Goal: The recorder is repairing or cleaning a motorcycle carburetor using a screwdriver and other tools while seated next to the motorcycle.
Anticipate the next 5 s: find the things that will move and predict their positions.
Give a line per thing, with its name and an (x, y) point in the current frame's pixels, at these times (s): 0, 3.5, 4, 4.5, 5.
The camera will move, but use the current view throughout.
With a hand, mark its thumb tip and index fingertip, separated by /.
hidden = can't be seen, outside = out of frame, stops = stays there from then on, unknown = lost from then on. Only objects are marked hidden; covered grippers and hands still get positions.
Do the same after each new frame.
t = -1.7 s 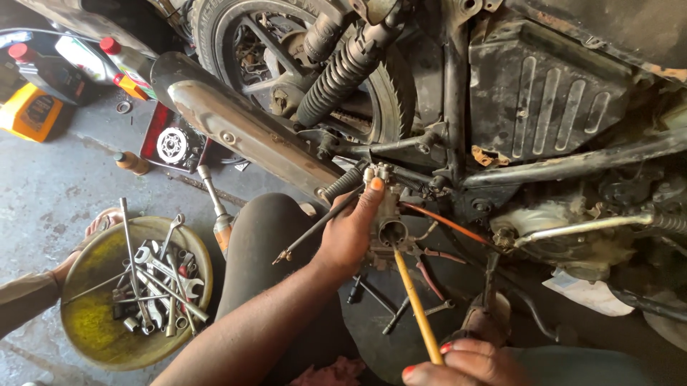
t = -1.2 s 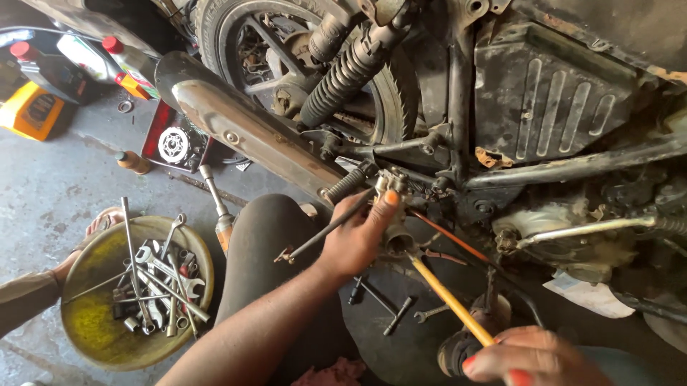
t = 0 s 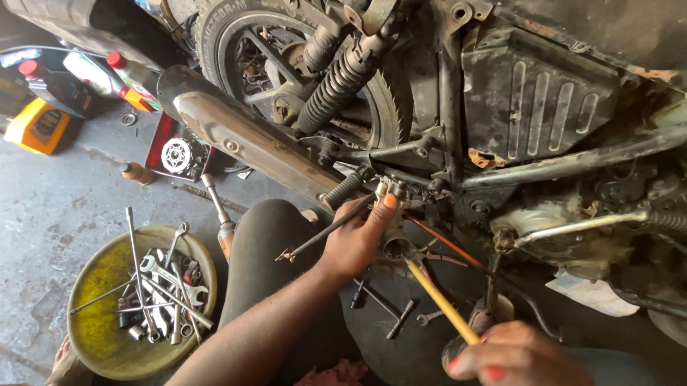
metal carburetor with cable and orange hose: (395, 232) (382, 222) (384, 228) (397, 236) (397, 234)
long yellow screwdriver: (449, 310) hidden hidden (448, 316) (486, 310)
left hand: (390, 199)/(383, 225) (371, 187)/(376, 195) (380, 195)/(382, 214) (393, 201)/(392, 216) (396, 198)/(387, 225)

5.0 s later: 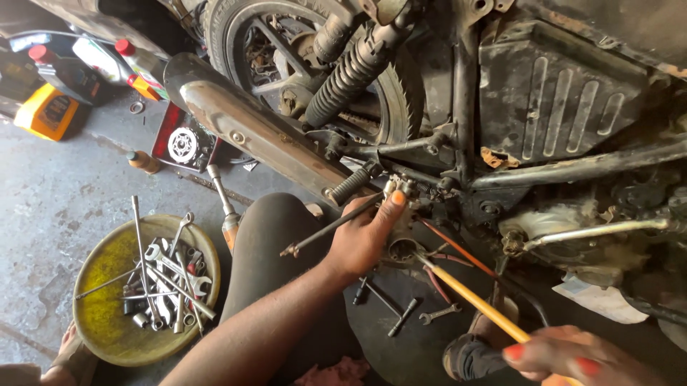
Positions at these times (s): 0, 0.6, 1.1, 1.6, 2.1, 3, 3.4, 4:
metal carburetor with cable and orange hose: (401, 234) (396, 225) (390, 221) (385, 217) (384, 218) (395, 229) (395, 226) (391, 220)
long yellow screwdriver: (489, 312) (442, 307) (421, 309) (408, 308) (398, 313) (454, 305) (439, 305) (430, 301)
left hand: (401, 197)/(391, 224) (394, 190)/(391, 217) (385, 186)/(384, 209) (372, 181)/(384, 182) (373, 179)/(387, 183) (391, 194)/(390, 217) (389, 191)/(389, 216) (382, 186)/(386, 209)
right hand: outside/(508, 356) (462, 364)/(458, 356) (416, 372)/(423, 363) (389, 382)/(396, 379) (378, 384)/(386, 372) (499, 379)/(484, 355) (468, 384)/(460, 367) (453, 379)/(451, 341)

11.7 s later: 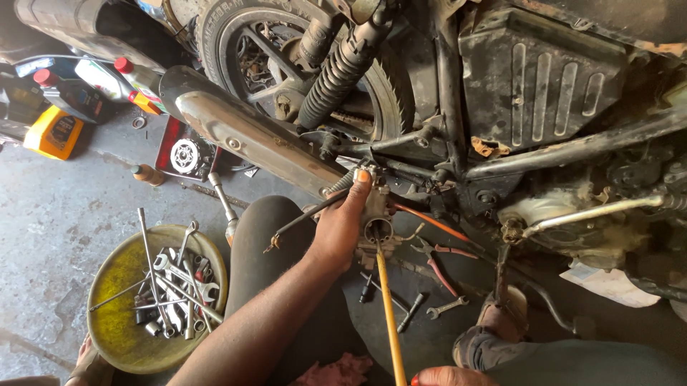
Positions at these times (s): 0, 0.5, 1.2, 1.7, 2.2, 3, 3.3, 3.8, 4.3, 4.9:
metal carburetor with cable and orange hose: (377, 214) (376, 214) (380, 218) (382, 216) (385, 220) (383, 218) (383, 220) (382, 218) (382, 227) (381, 228)
long yellow screwdriver: hidden hidden (405, 326) (428, 323) (428, 317) (400, 315) (393, 313) (388, 311) (379, 317) (377, 313)
left hand: (361, 176)/(374, 182) (362, 176)/(374, 181) (368, 180)/(378, 191) (371, 181)/(376, 202) (377, 184)/(379, 206) (376, 182)/(379, 201) (379, 183)/(382, 206) (375, 182)/(380, 188) (392, 192)/(381, 213) (391, 192)/(381, 205)

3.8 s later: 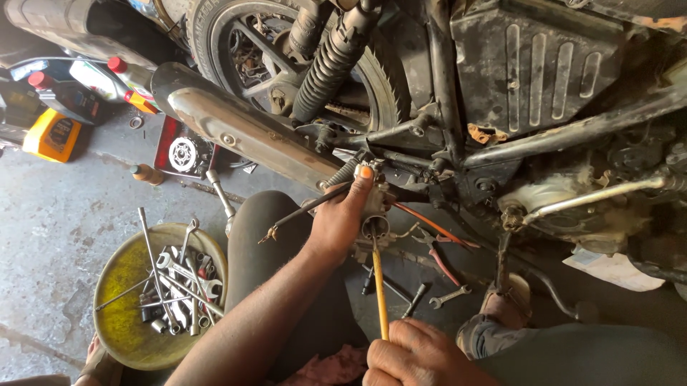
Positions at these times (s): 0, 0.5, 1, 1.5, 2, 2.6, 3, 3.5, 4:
metal carburetor with cable and orange hose: (375, 209) (375, 218) (374, 219) (378, 221) (377, 215) (389, 221) (412, 234) (420, 240) (423, 238)
long yellow screwdriver: (381, 300) (374, 308) (371, 303) (365, 305) (417, 288) (486, 266) (477, 261) (472, 270) (473, 274)
left hand: (365, 172)/(373, 179) (383, 183)/(374, 204) (382, 182)/(374, 196) (385, 185)/(378, 199) (372, 176)/(376, 194) (370, 183)/(375, 190) (407, 200)/(414, 221) (421, 202)/(419, 224) (425, 201)/(419, 224)
right hand: outside (359, 384)/(382, 383) (352, 384)/(377, 384) (344, 375)/(366, 379) unknown

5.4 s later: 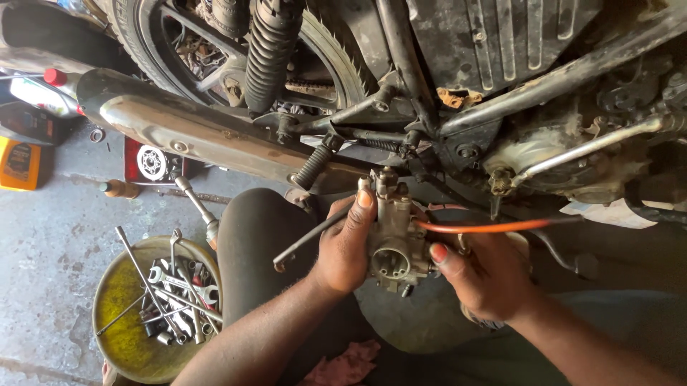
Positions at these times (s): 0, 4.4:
metal carburetor with cable and orange hose: (394, 236) (371, 212)
left hand: (364, 192)/(406, 203) (354, 169)/(362, 201)

